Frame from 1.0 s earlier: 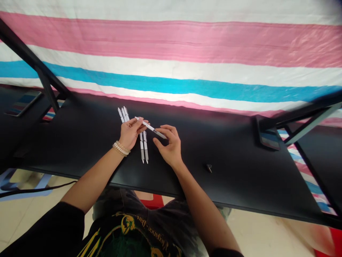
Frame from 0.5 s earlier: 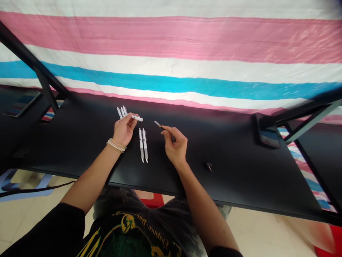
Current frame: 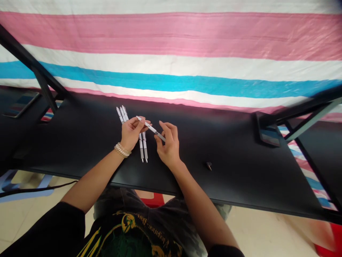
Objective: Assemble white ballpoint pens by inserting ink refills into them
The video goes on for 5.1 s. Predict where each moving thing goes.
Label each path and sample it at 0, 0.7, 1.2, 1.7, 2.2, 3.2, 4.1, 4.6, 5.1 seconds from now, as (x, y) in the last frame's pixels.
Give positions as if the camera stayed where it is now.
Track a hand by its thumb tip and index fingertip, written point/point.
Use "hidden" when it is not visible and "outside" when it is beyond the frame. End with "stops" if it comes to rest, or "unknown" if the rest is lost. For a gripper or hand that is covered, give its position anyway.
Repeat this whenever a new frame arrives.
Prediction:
white pen with grey grip: (151, 128) (149, 125) (146, 124) (146, 124) (146, 125) (106, 122) (111, 122) (118, 124) (117, 116)
white pen with grey grip: (145, 146) (145, 146) (145, 146) (145, 146) (145, 146) (145, 146) (144, 142) (149, 134) (147, 129)
left hand: (144, 118)/(145, 118) (141, 116)/(142, 117) (139, 115)/(140, 116) (139, 115)/(140, 116) (141, 116)/(142, 117) (93, 102)/(100, 109) (102, 102)/(111, 111) (111, 104)/(112, 112) unknown
right hand: (159, 135)/(158, 124) (157, 134)/(162, 124) (159, 134)/(161, 126) (157, 134)/(156, 131) (156, 135)/(154, 133) (155, 136)/(154, 138) (144, 153)/(146, 153) (152, 143)/(151, 142) (152, 138)/(153, 137)

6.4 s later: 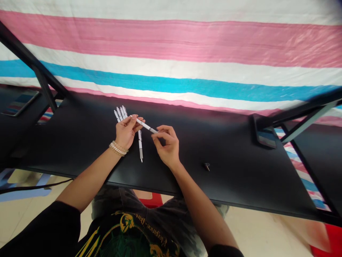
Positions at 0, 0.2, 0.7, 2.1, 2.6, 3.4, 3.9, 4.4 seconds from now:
white pen with grey grip: (146, 126) (146, 126) (146, 127) (148, 128) (147, 128) (124, 133) (106, 126) (114, 125)
white pen with grey grip: (140, 145) (140, 145) (140, 145) (140, 145) (140, 145) (140, 145) (141, 144) (148, 130)
left hand: (136, 116)/(138, 116) (137, 116)/(139, 117) (138, 116)/(141, 117) (139, 117)/(141, 118) (140, 117)/(142, 118) (114, 109)/(119, 114) (94, 101)/(105, 108) (114, 105)/(111, 105)
right hand: (155, 135)/(154, 132) (156, 135)/(154, 132) (155, 135)/(152, 130) (158, 134)/(163, 126) (158, 134)/(161, 130) (159, 131)/(161, 131) (139, 157)/(142, 155) (150, 140)/(151, 139)

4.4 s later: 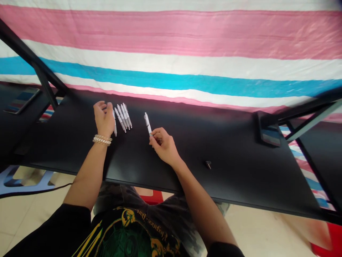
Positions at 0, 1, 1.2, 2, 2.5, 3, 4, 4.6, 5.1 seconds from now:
white pen with grey grip: (149, 127) (148, 123) (148, 123) (145, 123) (138, 117) (139, 118) (148, 124) stops
left hand: (114, 102)/(111, 103) (139, 114)/(139, 116) (139, 114)/(139, 116) (139, 115)/(139, 116) (132, 112)/(133, 113) (133, 111)/(134, 113) (140, 115)/(140, 117) stops
right hand: (150, 138)/(152, 136) (158, 130)/(158, 124) (158, 130)/(157, 125) (161, 131)/(154, 127) (167, 130)/(159, 126) (166, 131)/(157, 127) (157, 133)/(163, 122) (159, 133)/(163, 124) (157, 133)/(160, 125)

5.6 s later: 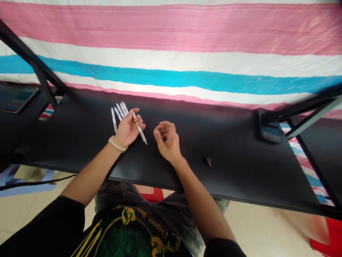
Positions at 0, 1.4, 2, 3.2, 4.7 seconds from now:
white pen with grey grip: (118, 114) (118, 114) hidden (154, 134) (147, 143)
white pen with grey grip: (114, 120) (114, 120) hidden (150, 132) (144, 145)
white pen with grey grip: (139, 127) (112, 122) hidden hidden (140, 145)
white pen with grey grip: (120, 111) (120, 111) (138, 116) (157, 135) (151, 138)
white pen with grey grip: (123, 110) (123, 110) (141, 116) (159, 137) (155, 139)
white pen with grey grip: (126, 109) (126, 109) (144, 117) (169, 145) (161, 142)
left hand: (133, 108)/(139, 111) (110, 104)/(105, 100) (141, 119)/(141, 110) (161, 138)/(160, 128) (151, 126)/(152, 116)
right hand: (155, 131)/(160, 124) (156, 133)/(155, 131) (156, 134)/(153, 134) (206, 164)/(218, 160) (165, 143)/(165, 143)

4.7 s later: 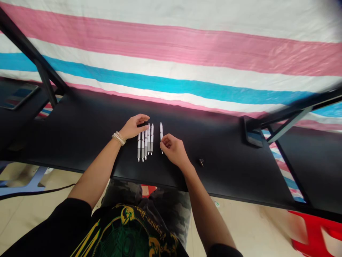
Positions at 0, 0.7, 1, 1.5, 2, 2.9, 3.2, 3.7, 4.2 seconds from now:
white pen with grey grip: (161, 138) (160, 131) (147, 122) (148, 118) (148, 119) (139, 113) (148, 117) (151, 121) (151, 120)
left hand: (149, 127)/(150, 119) (147, 123)/(149, 116) (144, 114)/(146, 114) (143, 112)/(143, 111) (143, 111)/(142, 111) (136, 108)/(136, 110) (143, 111)/(142, 113) stops
right hand: (162, 144)/(162, 144) (161, 140)/(163, 138) (153, 130)/(152, 127) (157, 125)/(156, 121) (158, 124)/(157, 123) (164, 125)/(160, 122) (161, 127)/(156, 124) (162, 127)/(164, 121) (160, 127)/(164, 122)

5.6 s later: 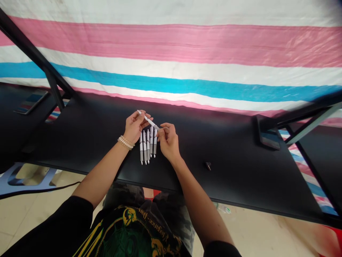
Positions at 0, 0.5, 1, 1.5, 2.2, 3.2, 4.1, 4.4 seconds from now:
white pen with grey grip: (156, 142) (156, 142) (156, 142) (156, 142) (156, 142) (161, 139) (152, 124) (152, 123)
white pen with grey grip: (150, 121) (132, 126) (134, 127) (137, 125) (172, 118) (173, 123) stops
left hand: (145, 112)/(144, 113) (121, 107)/(128, 112) (120, 107)/(130, 112) (118, 107)/(133, 111) (146, 114)/(150, 112) (150, 121)/(150, 120) (147, 114)/(148, 115) (145, 113)/(147, 114)
right hand: (160, 129)/(162, 126) (164, 128)/(165, 125) (163, 129)/(165, 126) (158, 131)/(161, 127) (177, 126)/(175, 124) (161, 143)/(161, 143) (160, 130)/(156, 135) (160, 129)/(159, 125)

